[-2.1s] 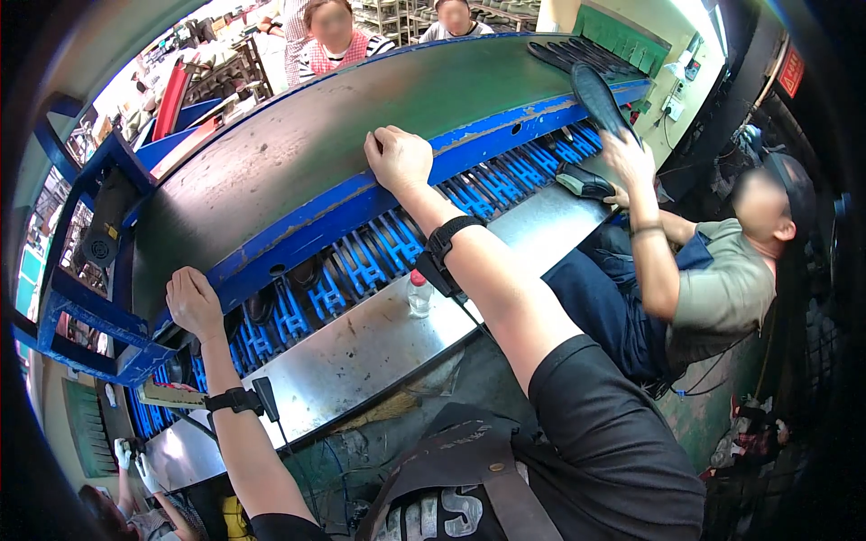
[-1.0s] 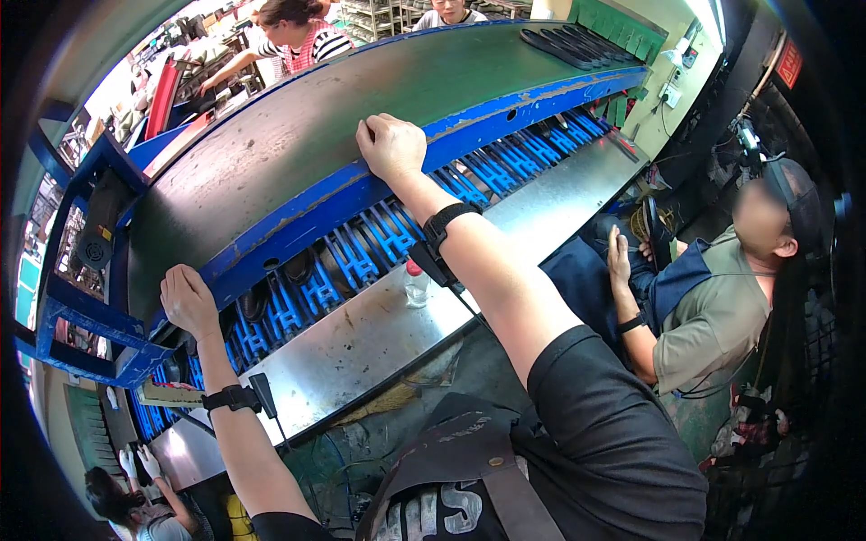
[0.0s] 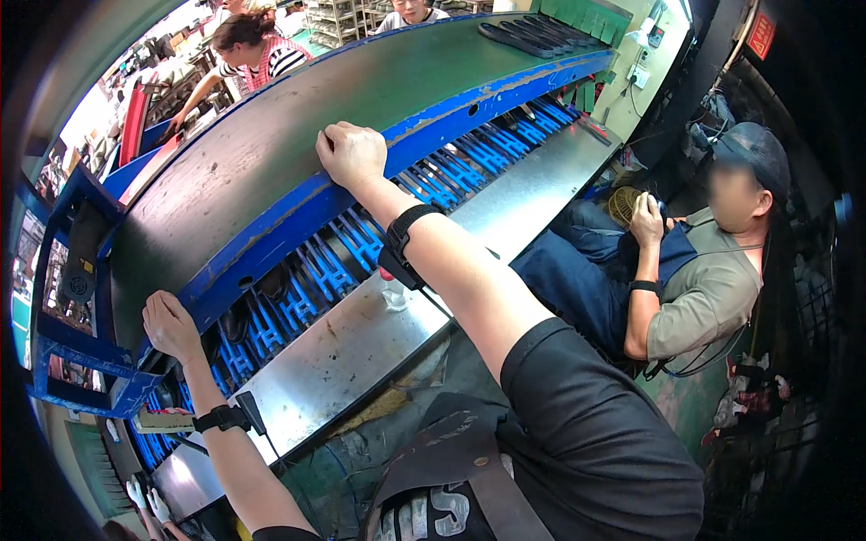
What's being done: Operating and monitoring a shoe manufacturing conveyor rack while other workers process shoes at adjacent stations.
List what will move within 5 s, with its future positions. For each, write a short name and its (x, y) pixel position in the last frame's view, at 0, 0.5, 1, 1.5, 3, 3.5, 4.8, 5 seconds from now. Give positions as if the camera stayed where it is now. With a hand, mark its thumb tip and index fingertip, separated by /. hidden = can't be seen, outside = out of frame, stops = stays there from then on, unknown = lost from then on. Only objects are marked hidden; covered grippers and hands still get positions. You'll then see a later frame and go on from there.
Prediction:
left hand: (163, 292)/(165, 296) (163, 289)/(165, 293) (170, 290)/(174, 297) (171, 289)/(174, 297) (177, 284)/(180, 293) stops
right hand: (322, 133)/(331, 146) (325, 133)/(333, 145) (330, 133)/(342, 143) (334, 129)/(348, 142) (342, 124)/(359, 136) stops

